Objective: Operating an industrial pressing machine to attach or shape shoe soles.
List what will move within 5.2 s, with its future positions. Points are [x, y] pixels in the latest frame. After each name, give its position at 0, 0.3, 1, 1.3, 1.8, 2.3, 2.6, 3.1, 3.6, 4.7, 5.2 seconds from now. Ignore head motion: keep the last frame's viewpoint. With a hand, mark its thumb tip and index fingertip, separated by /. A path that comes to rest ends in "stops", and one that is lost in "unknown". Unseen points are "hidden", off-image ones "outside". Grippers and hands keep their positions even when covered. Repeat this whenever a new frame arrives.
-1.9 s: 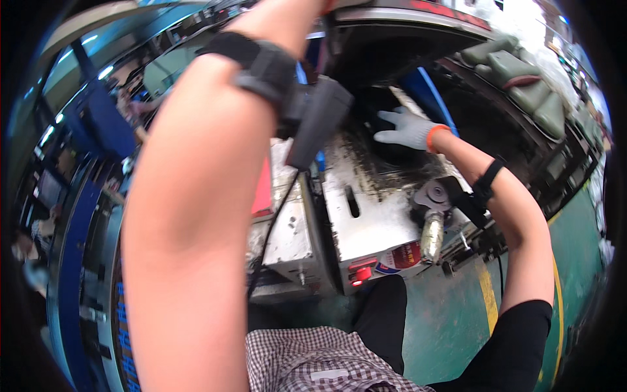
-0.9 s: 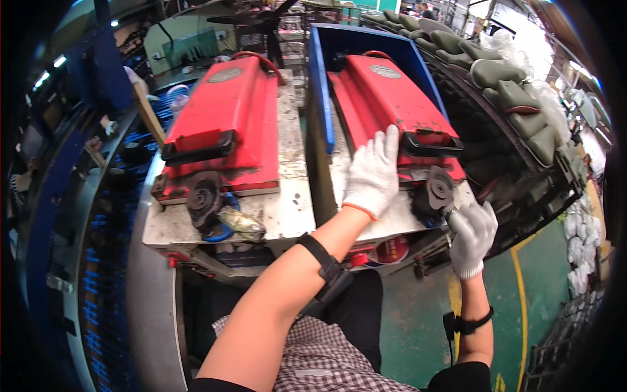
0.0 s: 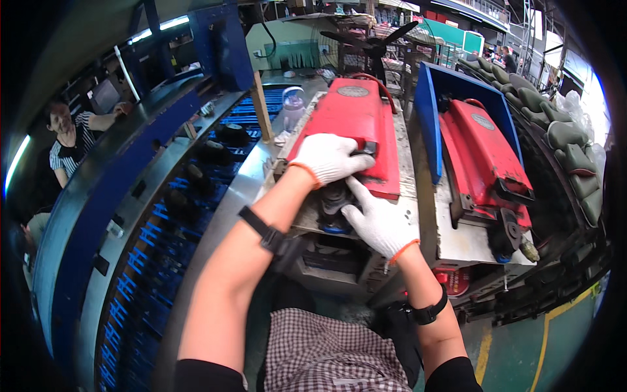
left hand: [370, 163]/[347, 158] [378, 172]/[355, 172] stops

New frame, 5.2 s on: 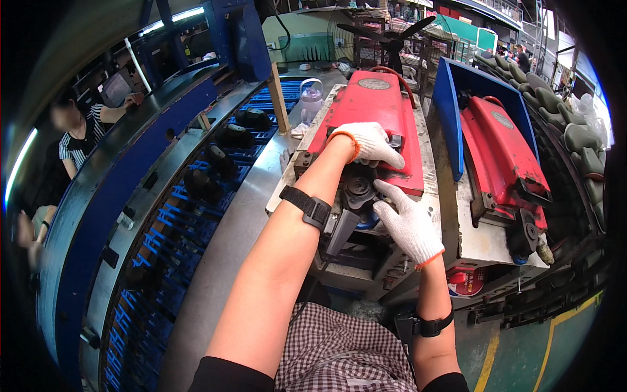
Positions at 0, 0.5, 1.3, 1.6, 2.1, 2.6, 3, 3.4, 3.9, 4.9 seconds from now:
red press lid with black handle: [370, 114] [369, 113] [368, 121] [377, 119] [393, 73] [376, 55] stops
cam lock lever with taped handle: [382, 208] [381, 207] [344, 231] [330, 213] [325, 219] stops
black shoe on green last: hidden hidden hidden hidden [362, 132] [370, 128] [354, 134] [244, 201] [176, 201] [183, 199]
black shoe on green last: hidden hidden hidden hidden hidden hidden hidden [137, 259] [137, 259] [150, 264]
left hand: [399, 168]/[378, 163] [399, 167]/[378, 162] [396, 171]/[379, 168] [392, 154]/[377, 150] [382, 60]/[374, 26] [339, 136]/[328, 94] [296, 149]/[314, 148] [222, 203]/[241, 186] [186, 201]/[172, 207] [137, 257]/[145, 257]
right hand: [378, 205]/[381, 182] [378, 205]/[381, 184] [329, 246]/[356, 204] [298, 239]/[308, 216] [375, 156]/[377, 140] [354, 138]/[368, 116] [391, 128]/[378, 115] [382, 201]/[391, 156] [405, 211]/[409, 194] [402, 215]/[405, 199]

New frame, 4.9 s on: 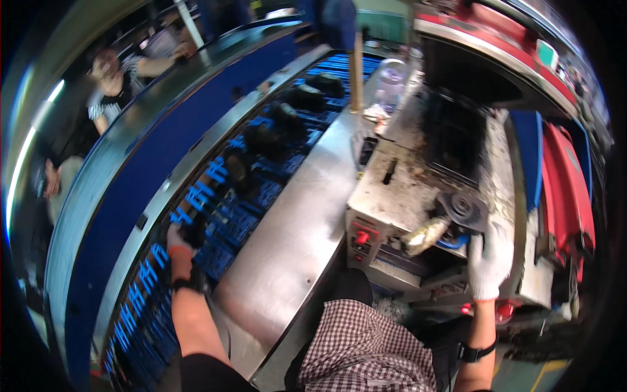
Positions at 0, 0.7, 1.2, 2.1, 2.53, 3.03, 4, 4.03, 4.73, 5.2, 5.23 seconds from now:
red press lid with black handle: [495, 61] [495, 61] [495, 61] [486, 96] [470, 123] [467, 120] [463, 120] [464, 119] [459, 116] stops
cam lock lever with taped handle: [426, 235] [426, 235] [426, 235] [426, 235] [427, 233] [480, 243] [485, 246] stops
black shoe on green last: [191, 232] [377, 182] [472, 137] [477, 145] hidden hidden hidden hidden hidden hidden hidden
left hand: [176, 221]/[186, 221] [303, 199]/[338, 173] [443, 96]/[408, 29] [530, 80]/[504, 72] [496, 183]/[473, 182] [494, 185]/[468, 179] [493, 187]/[469, 169] [494, 185]/[469, 168] [501, 181]/[474, 163] stops
right hand: [481, 236]/[489, 221] [389, 190]/[399, 146] [466, 104]/[472, 100] [492, 245]/[464, 241] [425, 247]/[389, 220] [499, 256]/[472, 239] [581, 285]/[578, 286] [582, 285]/[578, 285] [583, 283]/[581, 281] stops

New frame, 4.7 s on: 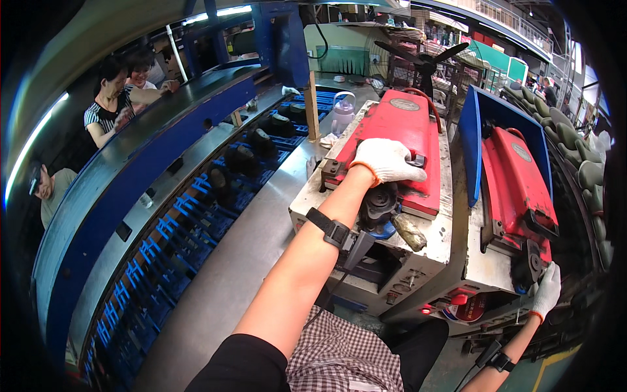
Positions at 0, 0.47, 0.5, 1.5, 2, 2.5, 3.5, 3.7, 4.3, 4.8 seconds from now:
red press lid with black handle: [517, 186] [517, 186] [517, 186] [517, 186] [517, 186] [517, 186] [571, 147] [572, 144] [528, 130] [528, 130]
cam lock lever with taped handle: [539, 280] [542, 278] [542, 278] [543, 274] [537, 275] [538, 284] [524, 287] stops
cam lock lever with taped handle: [408, 232] [408, 232] [408, 232] [408, 232] [408, 232] [408, 232] [408, 232] [408, 232] [408, 232] [406, 216]
black shoe on green last: hidden hidden hidden hidden hidden hidden [512, 211] [516, 204] [452, 222] [231, 212]
left hand: [425, 178]/[402, 169] [425, 178]/[403, 169] [425, 177]/[403, 169] [423, 175]/[401, 166] [423, 176]/[402, 163] [503, 238]/[514, 216] [569, 148]/[565, 123] [561, 144]/[566, 118] [453, 258]/[436, 215] [230, 221]/[233, 219]
right hand: [553, 264]/[552, 264] [553, 265]/[553, 262] [553, 265]/[553, 263] [554, 262]/[554, 260] [551, 264]/[548, 265] [545, 277]/[546, 278] [509, 212]/[525, 191] [514, 199]/[525, 190] [505, 255]/[484, 219] [408, 218]/[405, 194]

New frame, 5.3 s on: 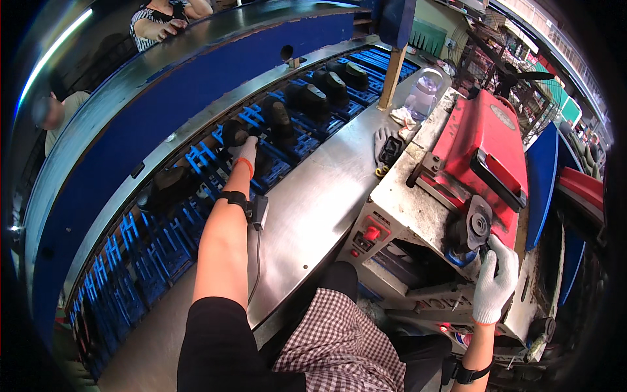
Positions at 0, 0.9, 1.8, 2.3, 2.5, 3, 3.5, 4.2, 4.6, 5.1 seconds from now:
red press lid with black handle: [583, 201] [583, 201] [583, 201] [583, 201] [583, 201] [594, 204] [590, 232] [557, 248] stops
cam lock lever with taped handle: [487, 253] [492, 253] [475, 260] stops
black shoe on green last: [236, 135] [186, 177] hidden hidden hidden hidden hidden hidden hidden hidden
black shoe on green last: [167, 188] [154, 194] [349, 240] [550, 305] [563, 276] [546, 260] [559, 260] hidden hidden hidden
left hand: [255, 137]/[232, 145] [165, 160]/[154, 206] [284, 276]/[314, 203] [550, 315]/[556, 225] [598, 261]/[604, 191] unknown
right hand: [492, 255]/[494, 238] [500, 255]/[500, 240] [479, 269]/[493, 240] [569, 322]/[555, 294] [579, 280]/[573, 265] [543, 257]/[553, 239] [556, 284]/[563, 269] [521, 349]/[530, 343] [552, 347]/[560, 338] [542, 291]/[551, 282]

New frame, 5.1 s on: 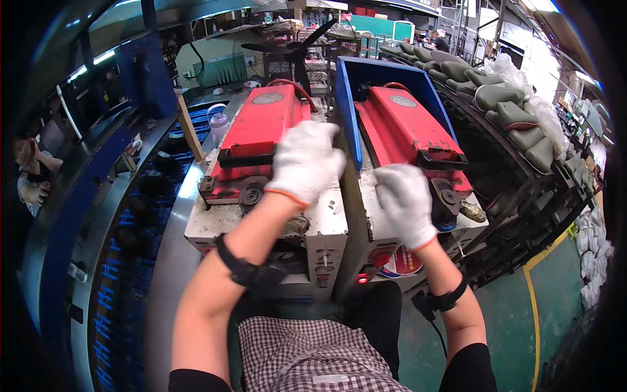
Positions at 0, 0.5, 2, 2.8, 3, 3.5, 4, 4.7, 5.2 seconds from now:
cam lock lever with taped handle: [292, 224] [280, 218] hidden [279, 217] [280, 218] [283, 218] [285, 213] stops
left hand: [334, 153]/[329, 133] [278, 177]/[267, 176] [290, 171]/[267, 171] [290, 168]/[268, 168] [291, 168]/[268, 169] [293, 168]/[275, 166] stops
right hand: [385, 187]/[382, 173] [266, 219]/[264, 189] unknown

